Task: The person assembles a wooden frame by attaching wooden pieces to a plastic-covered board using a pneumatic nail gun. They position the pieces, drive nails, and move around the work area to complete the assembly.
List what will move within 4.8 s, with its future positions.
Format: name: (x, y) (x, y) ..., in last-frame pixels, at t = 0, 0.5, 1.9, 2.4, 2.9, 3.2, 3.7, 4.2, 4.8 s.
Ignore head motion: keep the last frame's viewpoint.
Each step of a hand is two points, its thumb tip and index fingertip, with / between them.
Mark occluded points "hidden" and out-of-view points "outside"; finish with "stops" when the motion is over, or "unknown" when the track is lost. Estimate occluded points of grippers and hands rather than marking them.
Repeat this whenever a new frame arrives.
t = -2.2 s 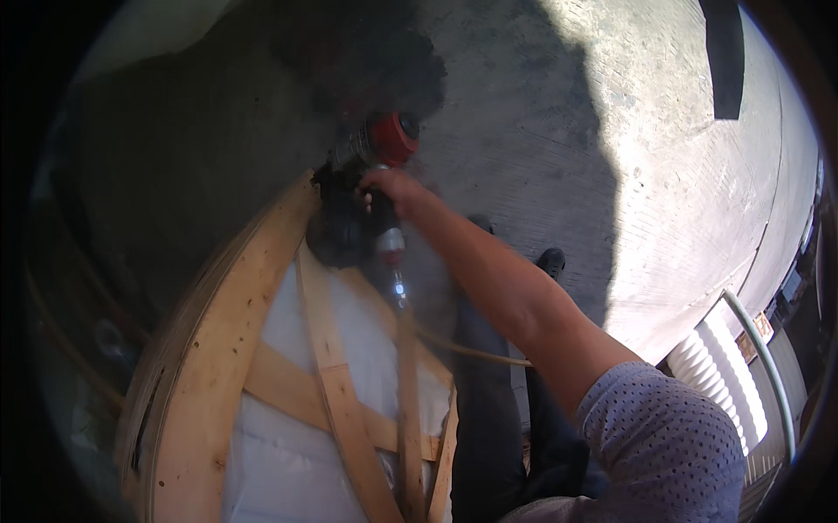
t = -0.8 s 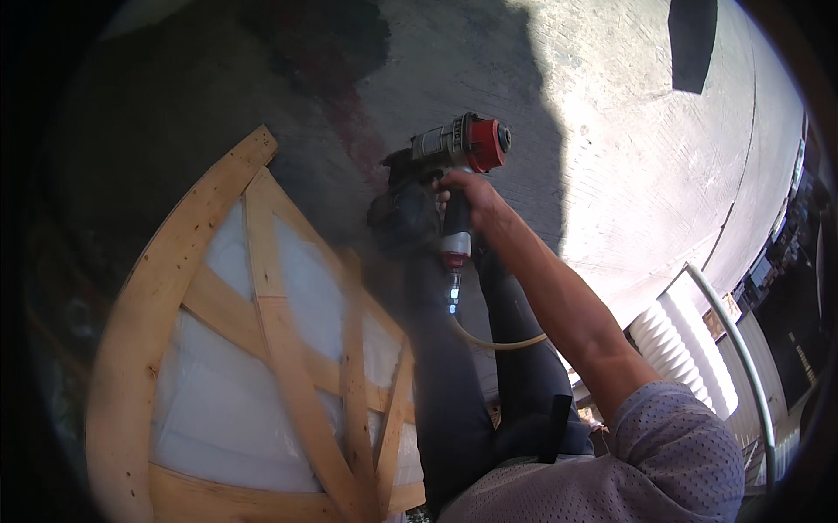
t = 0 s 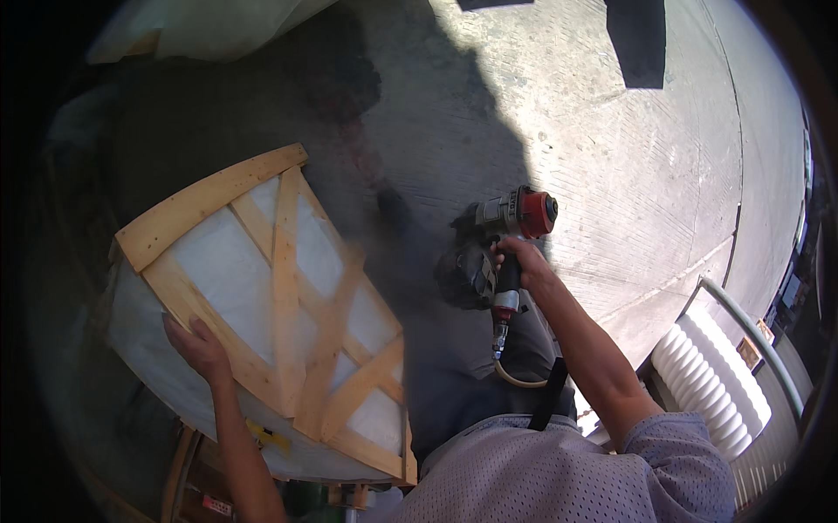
red and silver pneumatic nail gun: (495, 242) (560, 256) (578, 343) (519, 421) (394, 516) (347, 491) (359, 477) (369, 483) (369, 483)
left hand: (192, 318)/(169, 313) (202, 296)/(176, 296) (395, 446)/(374, 451) (396, 457)/(377, 461) (442, 449)/(444, 444) (468, 448)/(473, 444) (425, 452)/(428, 450) (390, 454)/(390, 450) (330, 465)/(332, 463)
right hand: (501, 244)/(497, 245) (558, 252)/(559, 252) (571, 344)/(575, 337) (523, 406)/(526, 401) (406, 507)/(406, 501) (359, 480)/(354, 475) (377, 465)/(366, 460) (312, 473)/(307, 463) (294, 456)/(291, 452)

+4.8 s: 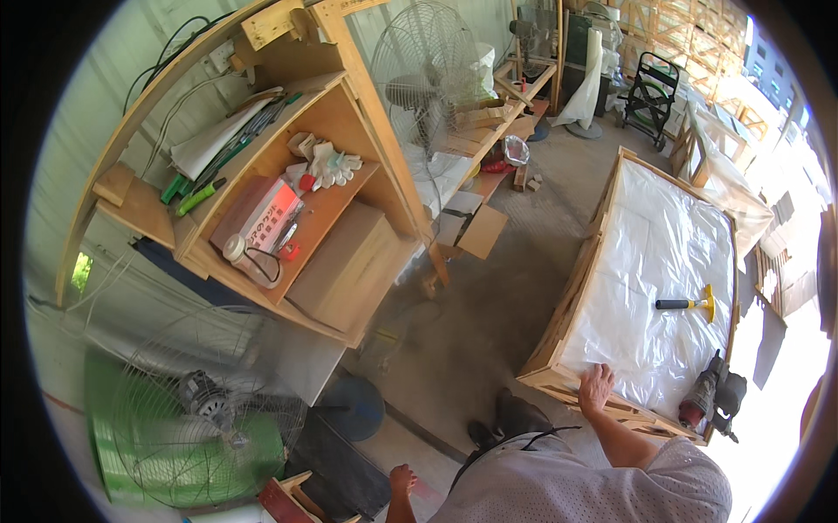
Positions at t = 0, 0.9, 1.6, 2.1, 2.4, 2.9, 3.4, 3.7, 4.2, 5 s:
left hand: (405, 464)/(410, 465) (430, 316)/(429, 323) (460, 274)/(453, 281) (499, 224)/(495, 230) (504, 211)/(502, 218) (500, 139)/(501, 143) (478, 126)/(474, 132) (472, 140)/(471, 146) (470, 150)/(473, 153) (471, 150)/(473, 154)
right hand: (585, 376)/(596, 366) (581, 375)/(592, 375) (576, 368)/(596, 377) (604, 381)/(601, 389) (650, 272)/(647, 279) (627, 224)/(635, 223) (631, 236)/(637, 243) (626, 215)/(628, 230) (626, 205)/(625, 222) (624, 212)/(625, 226)

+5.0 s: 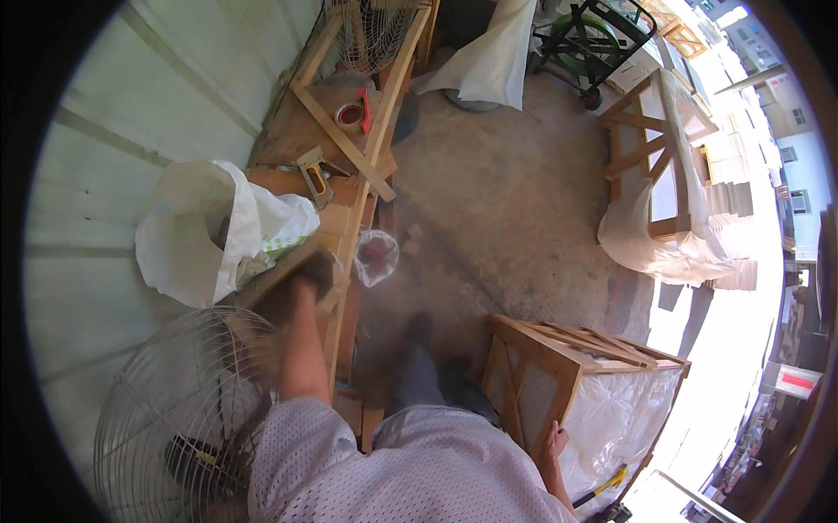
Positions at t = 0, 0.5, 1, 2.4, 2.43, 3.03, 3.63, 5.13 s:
stack of metal corner brackets: hidden hidden hidden (512, 449) (510, 450) (537, 449) (506, 437) (504, 512)
left hand: (302, 273)/(307, 272) (301, 263)/(305, 263) (282, 259)/(283, 263) (522, 432)/(513, 433) (520, 432)/(512, 433) (539, 449)/(527, 449) (508, 441)/(495, 434) (508, 513)/(498, 508)
right hand: (555, 421)/(553, 433) (544, 425)/(553, 430) (536, 422)/(549, 426) (528, 450)/(516, 445) (527, 451)/(516, 445) (544, 450)/(540, 443) (516, 439)/(502, 435) (411, 478)/(407, 473)

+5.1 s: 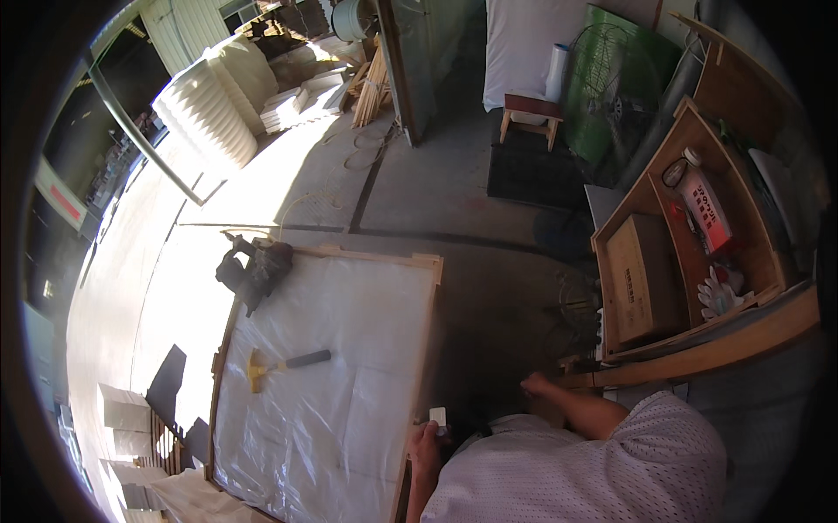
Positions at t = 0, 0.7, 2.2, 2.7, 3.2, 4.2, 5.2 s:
red and silver pneumatic nail gun: (254, 268) (254, 268) (254, 268) (254, 268) (254, 268) (253, 273) (257, 285)
stack of metal corner brackets: (437, 420) (453, 344) (440, 211) (427, 192) (347, 254) (330, 281) (345, 259)
left hand: (434, 423)/(446, 426) (450, 355)/(453, 363) (434, 220)/(441, 226) (428, 204)/(434, 209) (352, 256)/(358, 260) (338, 283)/(342, 285) (360, 264)/(363, 263)
right hand: (519, 383)/(523, 390) (537, 378)/(539, 380) (533, 265)/(539, 273) (505, 192)/(508, 193) (424, 193)/(428, 195) (264, 252)/(251, 258) (270, 274)/(267, 279)

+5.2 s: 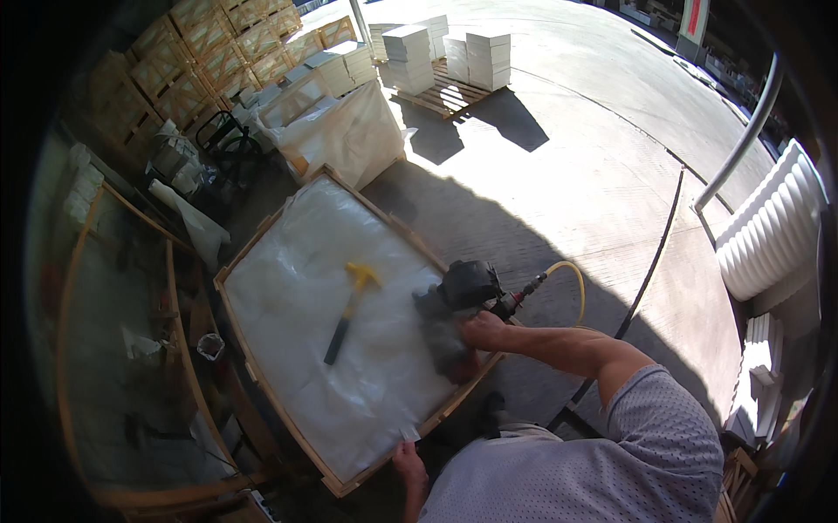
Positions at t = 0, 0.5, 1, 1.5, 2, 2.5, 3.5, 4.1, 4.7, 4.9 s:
red and silver pneumatic nail gun: (461, 314) (573, 309) (586, 458) (564, 471) (567, 456) (574, 462) (579, 430) (550, 406) (544, 397) (540, 392)
stack of metal corner brackets: (410, 434) (420, 397) (459, 333) stops
metal corner bracket: hidden hidden hidden hidden hidden (531, 322) (519, 331) (512, 339) stops
left hand: (407, 440)/(413, 442) (420, 404)/(421, 405) (455, 342)/(450, 333) (448, 353)/(442, 344) (453, 338)/(459, 344) (522, 313)/(514, 308) (501, 331)/(492, 318) (504, 331)/(499, 318) (508, 326)/(501, 322) (505, 324)/(498, 320)
right hand: (470, 335)/(467, 328) (566, 320)/(570, 318) (576, 473)/(580, 477) (554, 487)/(559, 490) (558, 462)/(560, 461) (562, 469)/(565, 468) (569, 435)/(568, 429) (549, 416)/(544, 411) (545, 407)/(538, 401) (540, 400)/(534, 395)

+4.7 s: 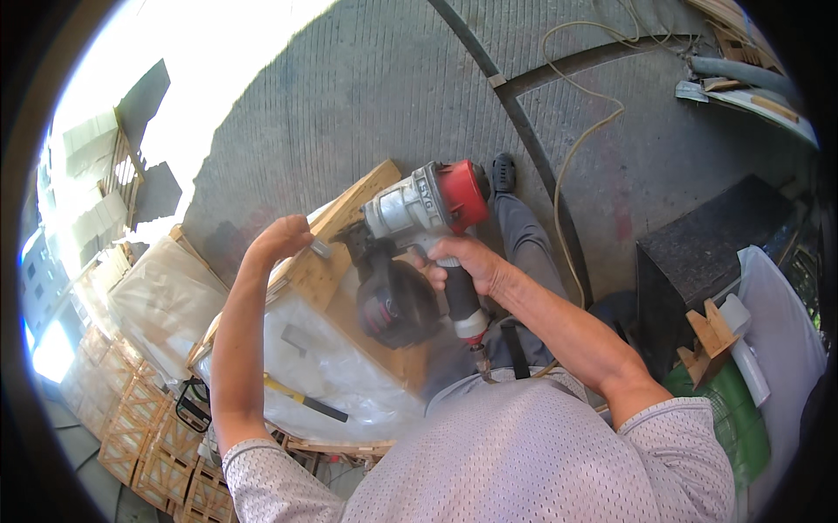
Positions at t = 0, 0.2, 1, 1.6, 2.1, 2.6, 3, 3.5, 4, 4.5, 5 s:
red and silver pneumatic nail gun: (416, 246) (406, 247) (566, 197) (542, 193) (517, 179) (486, 159) (478, 155) (460, 155) (436, 154) (507, 155) (534, 137)
metal corner bracket: hidden hidden hidden hidden (412, 175) (379, 157) (392, 174) (392, 174) (390, 175) (389, 158) hidden
left hand: (307, 235)/(304, 238) (305, 234)/(301, 240) (288, 334)/(276, 325) (309, 352)/(279, 328) (424, 187)/(399, 177) (382, 160)/(368, 164) (390, 174)/(379, 177) (385, 174)/(380, 174) (378, 173)/(375, 176) (439, 176)/(436, 177) (380, 258)/(380, 247)
right hand: (434, 253)/(420, 256) (418, 257)/(407, 259) (575, 186)/(570, 187) (547, 184)/(544, 186) (520, 180)/(516, 182) (482, 163)/(480, 169) (472, 159)/(471, 163) (459, 155)/(457, 158) (435, 153)/(434, 156) (507, 151)/(507, 154) (529, 140)/(531, 143)

